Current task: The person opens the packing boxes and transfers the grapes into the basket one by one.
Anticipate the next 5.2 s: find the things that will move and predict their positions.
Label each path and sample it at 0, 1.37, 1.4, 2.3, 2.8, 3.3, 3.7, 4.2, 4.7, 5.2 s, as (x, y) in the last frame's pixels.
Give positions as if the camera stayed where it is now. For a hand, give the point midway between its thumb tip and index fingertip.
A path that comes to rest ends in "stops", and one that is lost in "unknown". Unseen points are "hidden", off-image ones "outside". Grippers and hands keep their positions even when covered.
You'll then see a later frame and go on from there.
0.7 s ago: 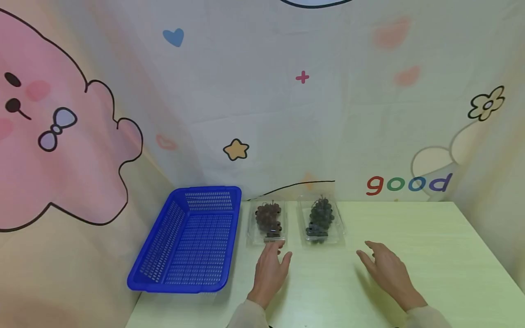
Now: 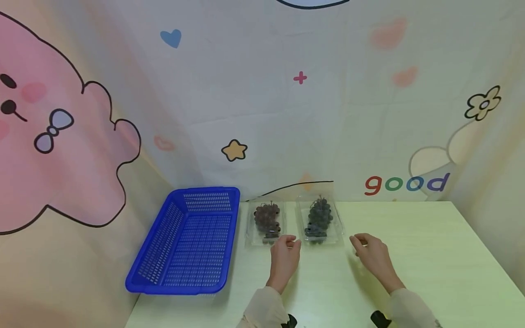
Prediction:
clear plastic clamshell box of black grapes: (319, 221) (319, 222) (320, 222) (319, 225) (320, 230) (322, 235) (322, 242) (323, 250) (324, 259) (326, 268)
left hand: (299, 233) (306, 232) (306, 232) (307, 236) (307, 243) (307, 250) (308, 256) (309, 264) (310, 275) (310, 285)
right hand: (348, 232) (340, 227) (340, 227) (340, 233) (341, 238) (343, 244) (344, 251) (346, 260) (348, 270) (350, 278)

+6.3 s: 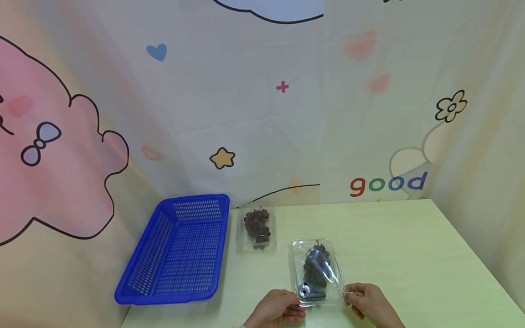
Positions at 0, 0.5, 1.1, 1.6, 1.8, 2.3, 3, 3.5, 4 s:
clear plastic clamshell box of black grapes: (316, 272) (318, 273) (319, 274) (320, 276) (321, 277) (324, 280) stops
left hand: (301, 294) (300, 292) (297, 286) (296, 280) (296, 278) (294, 275) (293, 272) (292, 269) (290, 265)
right hand: (340, 285) (340, 287) (337, 293) (334, 297) (333, 300) (330, 304) (338, 296) (357, 271) (361, 268)

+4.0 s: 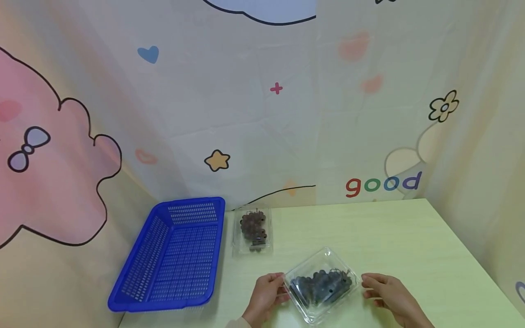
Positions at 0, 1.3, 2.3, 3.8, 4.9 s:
left hand: (287, 268) (286, 260) (286, 253) (281, 270) (290, 289)
right hand: (357, 269) (351, 282) (349, 292) stops

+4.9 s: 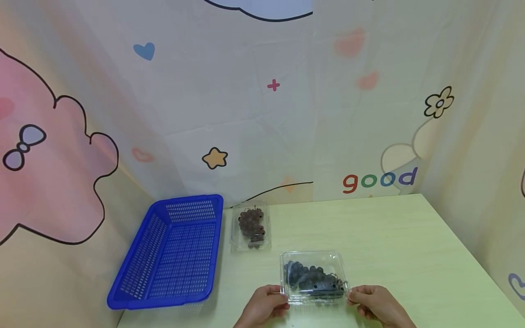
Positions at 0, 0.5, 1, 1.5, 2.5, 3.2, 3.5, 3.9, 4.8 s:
right hand: (344, 288) (344, 286) (346, 282) (332, 277) (290, 282) (284, 286) stops

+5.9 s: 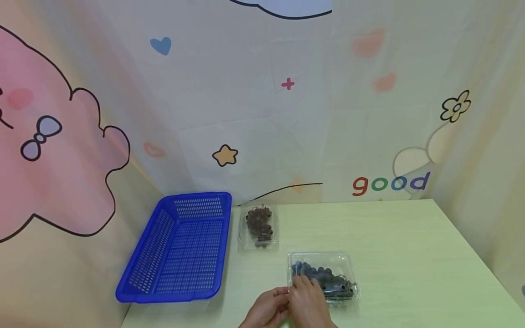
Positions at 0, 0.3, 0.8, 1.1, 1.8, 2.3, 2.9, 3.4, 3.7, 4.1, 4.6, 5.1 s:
right hand: (296, 289) (296, 289) (295, 287) (292, 288) (295, 277) (301, 277) (313, 277) (316, 278) (317, 278) (320, 281) (329, 280) (333, 280)

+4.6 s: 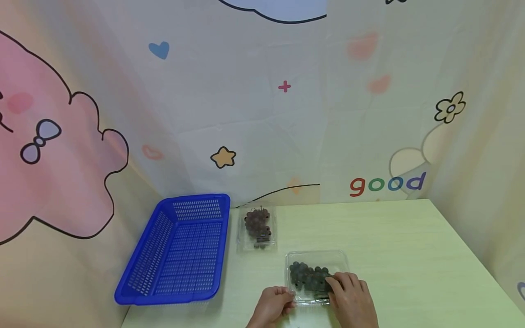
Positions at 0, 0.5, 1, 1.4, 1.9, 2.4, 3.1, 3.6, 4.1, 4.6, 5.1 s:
right hand: (327, 280) (331, 280) (333, 281) (333, 282) (332, 281) (335, 281) (341, 281) (344, 278) (346, 267) (346, 255) (346, 247)

